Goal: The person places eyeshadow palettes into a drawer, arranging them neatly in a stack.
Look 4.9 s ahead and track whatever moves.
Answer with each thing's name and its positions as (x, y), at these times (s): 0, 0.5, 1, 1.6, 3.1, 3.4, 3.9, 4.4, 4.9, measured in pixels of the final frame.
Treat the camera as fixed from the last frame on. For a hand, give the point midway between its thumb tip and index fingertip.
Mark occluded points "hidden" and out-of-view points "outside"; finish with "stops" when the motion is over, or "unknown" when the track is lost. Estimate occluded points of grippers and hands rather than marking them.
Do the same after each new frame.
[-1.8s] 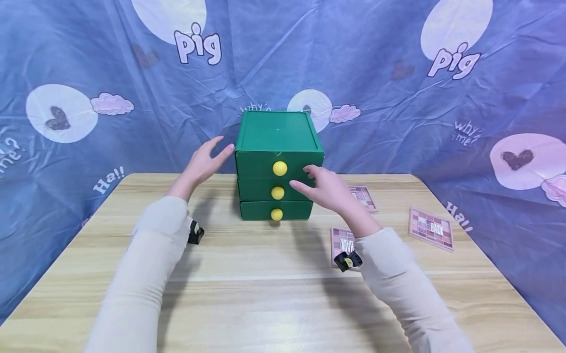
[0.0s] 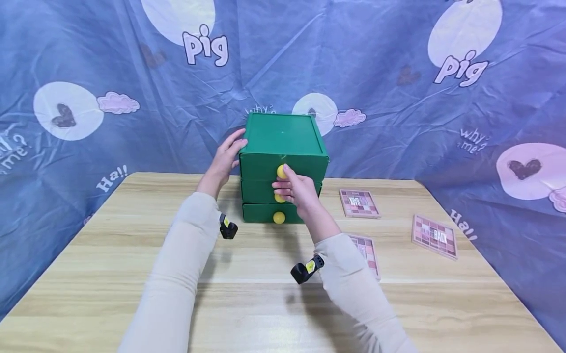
green drawer with yellow knob: (284, 167) (285, 171) (285, 177) (286, 183) (289, 197) (289, 200) stops
right hand: (284, 172) (285, 178) (286, 186) (286, 197) (291, 227) (292, 231) (289, 239) (288, 240) (292, 245)

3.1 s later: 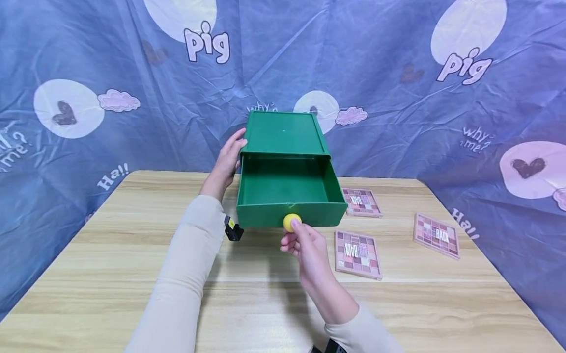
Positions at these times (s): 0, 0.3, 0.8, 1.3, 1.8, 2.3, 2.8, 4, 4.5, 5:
right hand: (293, 225) (294, 229) (290, 237) (290, 238) (293, 243) (295, 253) (316, 257) (371, 256) (375, 257) (376, 259)

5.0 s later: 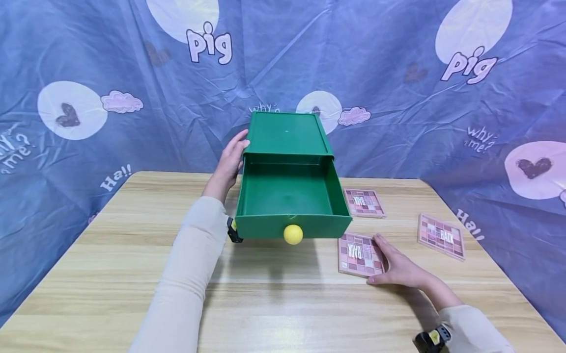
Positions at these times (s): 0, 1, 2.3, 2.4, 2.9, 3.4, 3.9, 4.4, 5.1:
pink eyeshadow palette: (362, 257) (362, 254) (385, 227) (386, 222) (390, 200) (380, 183) (351, 175) (314, 174) (289, 186)
right hand: (379, 260) (381, 258) (411, 231) (412, 227) (416, 205) (407, 186) (374, 177) (337, 174) (309, 184)

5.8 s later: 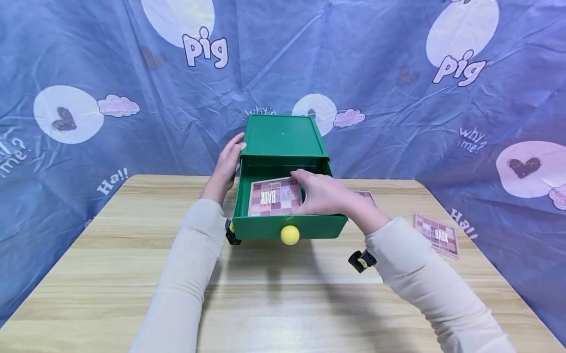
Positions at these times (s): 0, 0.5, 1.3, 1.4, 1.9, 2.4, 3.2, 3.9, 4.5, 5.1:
pink eyeshadow palette: (276, 197) (273, 200) (266, 203) stops
right hand: (295, 193) (290, 196) (286, 204) (285, 203) (284, 194) (298, 170) (358, 150) (372, 178) (371, 195) (370, 204)

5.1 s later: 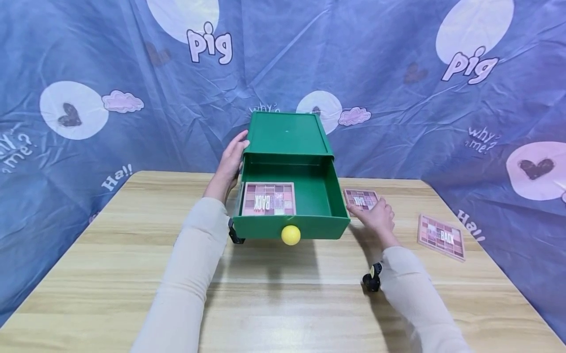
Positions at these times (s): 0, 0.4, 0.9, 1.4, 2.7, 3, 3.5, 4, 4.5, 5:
pink eyeshadow palette: (364, 203) (364, 203) (363, 203) (362, 203) (365, 202) (365, 196) (365, 183) (368, 174) (371, 162) (368, 152)
right hand: (375, 204) (374, 210) (372, 214) (373, 214) (382, 212) (384, 204) (385, 193) (394, 180) (399, 166) (394, 158)

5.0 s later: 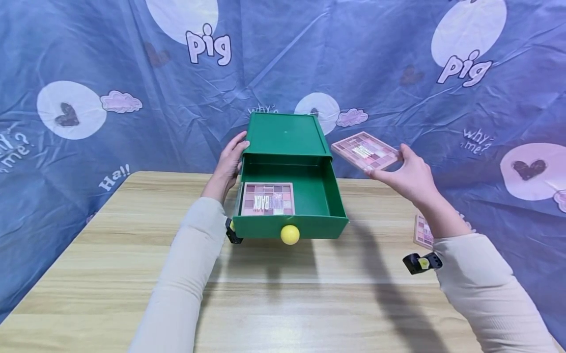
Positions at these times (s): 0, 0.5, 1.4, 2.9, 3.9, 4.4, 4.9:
pink eyeshadow palette: (366, 153) (350, 154) (302, 167) (270, 195) stops
right hand: (391, 159) (378, 156) (331, 168) (296, 190) (293, 198) (293, 191) (310, 166)

